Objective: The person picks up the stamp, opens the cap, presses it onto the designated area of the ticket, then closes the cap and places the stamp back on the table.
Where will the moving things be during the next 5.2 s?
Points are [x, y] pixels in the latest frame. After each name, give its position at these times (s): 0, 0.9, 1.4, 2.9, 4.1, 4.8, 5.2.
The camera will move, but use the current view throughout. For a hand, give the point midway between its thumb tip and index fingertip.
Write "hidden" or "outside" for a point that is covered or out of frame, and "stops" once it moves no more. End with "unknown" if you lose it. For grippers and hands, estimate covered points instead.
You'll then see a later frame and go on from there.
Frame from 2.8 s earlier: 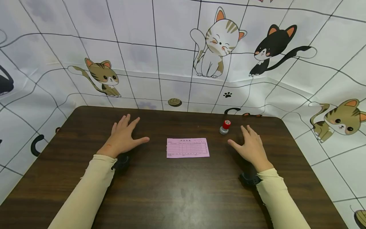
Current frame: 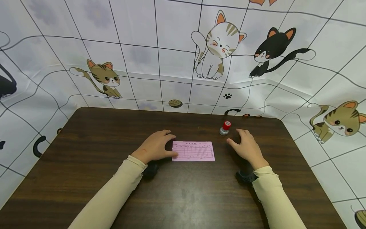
red and gray stamp: [226, 127] [226, 127] [226, 127] [225, 126] [211, 123] [203, 124] [197, 128]
round gray stamp cap: [224, 132] [224, 132] [224, 132] [220, 130] [203, 123] [194, 124] [187, 128]
left hand: [175, 145] [170, 134] unknown
right hand: [229, 134] [228, 124] [225, 125] [224, 125] [213, 123] [206, 125] [200, 129]

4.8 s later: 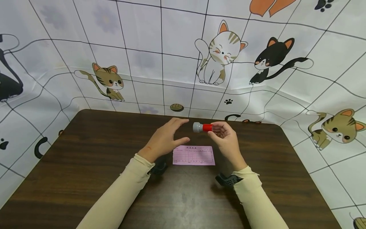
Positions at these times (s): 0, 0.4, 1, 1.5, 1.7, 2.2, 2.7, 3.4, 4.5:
red and gray stamp: [205, 128] [198, 132] [197, 133] stops
round gray stamp cap: [196, 127] [189, 132] [187, 133] stops
right hand: [207, 129] [201, 133] [200, 133] [198, 135] stops

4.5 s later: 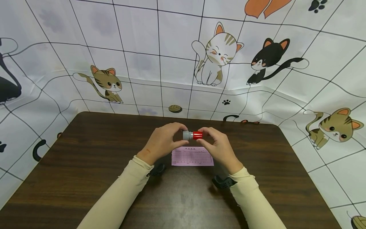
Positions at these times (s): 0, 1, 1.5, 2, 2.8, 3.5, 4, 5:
red and gray stamp: [196, 135] [195, 135] [195, 135] [196, 134] [197, 133] [199, 131] [202, 129] [207, 125]
round gray stamp cap: [186, 135] [185, 135] [185, 135] [185, 134] [184, 133] [183, 132] [182, 129] [179, 128]
left hand: [185, 136] [185, 137] [184, 136] [184, 135] [184, 135] [183, 132] [181, 130] [180, 129]
right hand: [195, 137] [195, 137] [195, 137] [196, 136] [197, 134] [200, 133] [204, 130] [208, 127]

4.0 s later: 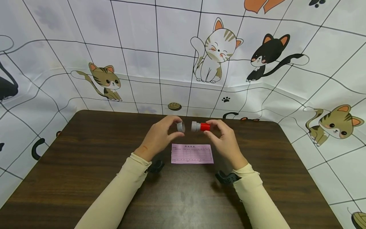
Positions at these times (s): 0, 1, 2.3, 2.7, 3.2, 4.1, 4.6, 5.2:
red and gray stamp: [201, 127] [206, 123] [214, 125] stops
round gray stamp cap: [181, 127] [178, 126] [165, 125] [163, 127] stops
left hand: [181, 127] [179, 126] [164, 124] [163, 127] [162, 128] [163, 126] [180, 150] [180, 151]
right hand: [203, 128] [207, 125] [214, 124] stops

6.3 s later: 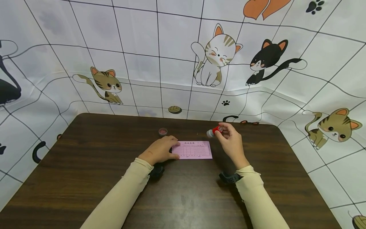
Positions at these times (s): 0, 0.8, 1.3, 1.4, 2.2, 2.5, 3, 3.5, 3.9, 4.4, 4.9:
red and gray stamp: [214, 132] [208, 138] [203, 148] [203, 148] [201, 150] stops
right hand: [215, 128] [208, 136] [201, 146] [200, 147] [198, 150] stops

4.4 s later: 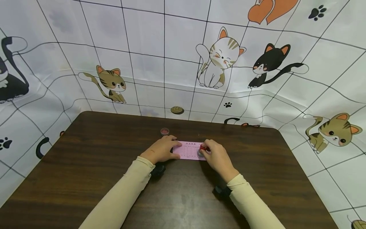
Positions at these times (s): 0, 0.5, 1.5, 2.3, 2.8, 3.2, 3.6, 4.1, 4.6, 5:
red and gray stamp: [202, 150] [202, 150] [202, 150] [202, 150] [202, 150] [202, 150] [202, 150] [202, 150] [213, 132] [220, 131]
right hand: [199, 150] [199, 150] [199, 150] [199, 150] [199, 150] [199, 151] [199, 150] [200, 148] [212, 129] [222, 129]

